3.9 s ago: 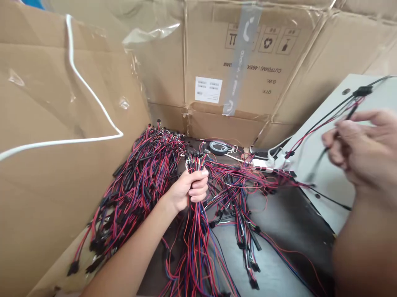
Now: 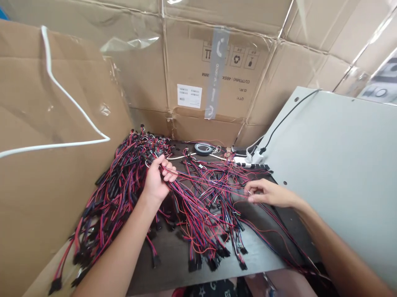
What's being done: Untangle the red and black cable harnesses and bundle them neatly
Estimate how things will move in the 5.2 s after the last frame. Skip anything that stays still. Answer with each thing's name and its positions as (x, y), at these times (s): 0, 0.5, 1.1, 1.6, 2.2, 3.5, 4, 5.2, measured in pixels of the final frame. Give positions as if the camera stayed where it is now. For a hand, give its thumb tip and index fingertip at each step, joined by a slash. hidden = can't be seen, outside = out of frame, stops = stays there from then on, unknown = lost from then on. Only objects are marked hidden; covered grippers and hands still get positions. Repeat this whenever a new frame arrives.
red and black cable harness: (249, 196) (255, 203) (251, 201) (247, 192) (255, 196) (252, 198) (251, 198) hidden
left hand: (165, 156)/(162, 167) (165, 158)/(162, 167) (165, 159)/(162, 167) (163, 156)/(159, 166) (161, 157)/(161, 164) (155, 156)/(159, 162) (155, 156)/(158, 162) (163, 157)/(162, 164)
right hand: (245, 199)/(247, 199) (260, 210)/(241, 196) (249, 209)/(245, 199) (238, 197)/(245, 190) (254, 198)/(251, 192) (249, 200)/(248, 201) (251, 201)/(245, 190) unknown

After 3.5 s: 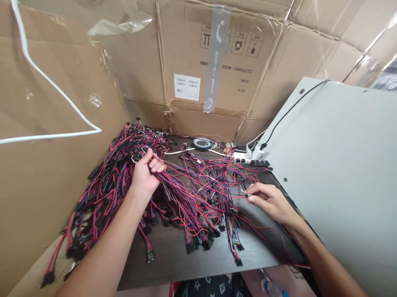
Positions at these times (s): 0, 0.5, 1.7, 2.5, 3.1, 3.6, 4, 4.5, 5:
bundle of red and black cable harnesses: (180, 200) (179, 198) (182, 204) (192, 222) (186, 222) (177, 215) (156, 230) (129, 236) (140, 228)
red and black cable harness: (249, 196) (248, 195) hidden (195, 203) (187, 210) hidden hidden hidden hidden
left hand: (150, 150)/(153, 157) (149, 150)/(152, 156) (157, 152)/(156, 159) (179, 154)/(178, 169) (178, 163)/(166, 173) (156, 152)/(149, 158) (155, 143)/(142, 157) (117, 159)/(110, 176) (138, 148)/(126, 172)
right hand: (246, 197)/(245, 198) (247, 198)/(242, 187) unknown

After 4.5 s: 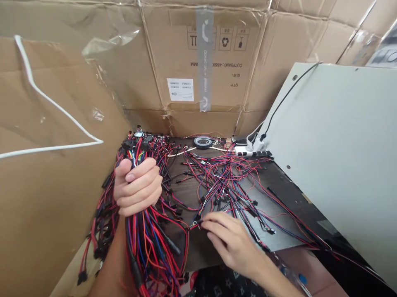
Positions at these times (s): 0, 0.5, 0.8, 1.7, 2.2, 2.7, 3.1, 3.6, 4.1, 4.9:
bundle of red and black cable harnesses: (146, 231) (155, 223) (161, 220) (159, 220) (171, 219) (145, 218) (150, 219) (157, 221) (158, 220) (174, 226)
red and black cable harness: (208, 211) (205, 209) (208, 210) (209, 211) (211, 211) (216, 212) (238, 221) (271, 128) (311, 107) hidden
left hand: (126, 166)/(123, 181) (143, 154)/(136, 176) (154, 151)/(148, 171) (152, 153)/(145, 166) (156, 152)/(156, 170) (128, 150)/(131, 169) (145, 153)/(136, 165) (157, 158)/(148, 166) (161, 158)/(150, 167) (173, 167)/(162, 176)
right hand: (210, 236)/(199, 230) (193, 229)/(195, 230) (196, 230)/(195, 233) (198, 227)/(198, 231) (198, 228)/(195, 222) (205, 233)/(199, 237) (236, 232)/(231, 245) (278, 117)/(273, 122) (292, 49)/(287, 73) (203, 171)/(206, 172)

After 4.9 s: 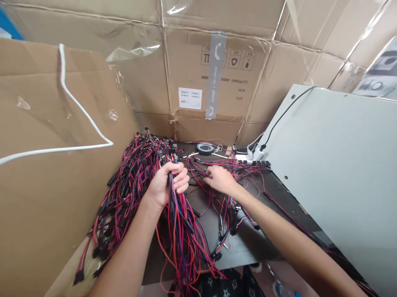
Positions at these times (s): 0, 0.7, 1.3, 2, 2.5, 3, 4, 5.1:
bundle of red and black cable harnesses: (181, 224) (189, 223) (189, 222) (165, 210) (150, 222) (155, 225) (158, 223) (160, 224)
red and black cable harness: (206, 174) (217, 171) (191, 204) hidden hidden hidden hidden hidden
red and black cable harness: hidden hidden hidden hidden hidden hidden (247, 160) (289, 38)
red and black cable harness: (223, 221) (223, 221) (223, 219) (222, 217) (221, 218) (207, 202) (221, 217) (221, 217)
left hand: (182, 168)/(171, 176) (183, 160)/(186, 165) (182, 167)/(171, 170) (146, 156)/(134, 163) (163, 158)/(157, 160) (166, 161)/(159, 162) stops
right hand: (207, 175)/(210, 176) (224, 179)/(224, 181) (197, 205)/(200, 204) (219, 206)/(220, 214) (208, 193)/(206, 190) (282, 116)/(290, 123) (249, 146)/(257, 138) outside/(338, 21)

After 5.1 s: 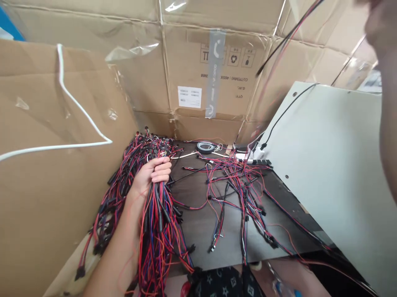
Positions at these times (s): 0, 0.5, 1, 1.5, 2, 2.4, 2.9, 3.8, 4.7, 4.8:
bundle of red and black cable harnesses: (158, 221) (159, 220) (157, 220) (165, 223) (176, 223) (177, 221) (181, 221) (183, 220) (184, 217) (179, 215)
red and black cable harness: (292, 35) (286, 33) (280, 32) (217, 186) (188, 206) hidden hidden hidden hidden hidden
red and black cable harness: hidden hidden hidden hidden hidden (228, 161) (234, 162) (197, 188) (196, 193) (188, 214)
red and black cable harness: (221, 216) (221, 216) (221, 216) (221, 216) (221, 216) (221, 216) (221, 216) (221, 216) (213, 220) (212, 220)
left hand: (167, 160)/(158, 160) (166, 160)/(159, 162) (166, 159)/(159, 161) (176, 162)/(168, 168) (193, 170)/(189, 173) (185, 170)/(180, 176) (190, 169)/(195, 167) (180, 166)/(188, 169) (181, 163)/(178, 167) (178, 160)/(174, 165)

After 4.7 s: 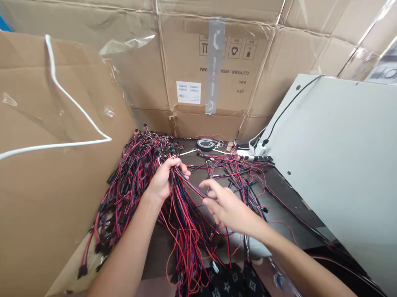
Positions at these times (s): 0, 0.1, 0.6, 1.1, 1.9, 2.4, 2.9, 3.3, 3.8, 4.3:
bundle of red and black cable harnesses: (185, 216) (180, 215) (167, 220) (175, 222) (180, 212) (161, 216) (166, 219) (187, 218) (195, 221) (158, 224)
red and black cable harness: (197, 191) (189, 213) hidden hidden hidden hidden hidden hidden hidden hidden
red and black cable harness: (214, 218) (213, 219) (211, 220) (286, 173) (197, 198) hidden hidden hidden hidden hidden
red and black cable harness: hidden hidden hidden hidden hidden (239, 191) (240, 187) (234, 189) (204, 204) hidden
left hand: (180, 161)/(177, 166) (177, 159)/(173, 164) (176, 156)/(172, 161) (183, 167)/(175, 169) (175, 157)/(170, 163) (162, 151)/(158, 159) (176, 160)/(171, 163) (198, 168)/(191, 173) (198, 166)/(194, 172) (156, 174)/(161, 174)
right hand: (204, 204)/(197, 196) (202, 233)/(195, 233) (207, 241)/(205, 239) (294, 165)/(291, 168) (197, 204)/(196, 209) (228, 218)/(221, 207) (242, 184)/(242, 184) (228, 157)/(229, 160) (195, 180)/(187, 179) (210, 188)/(212, 185)

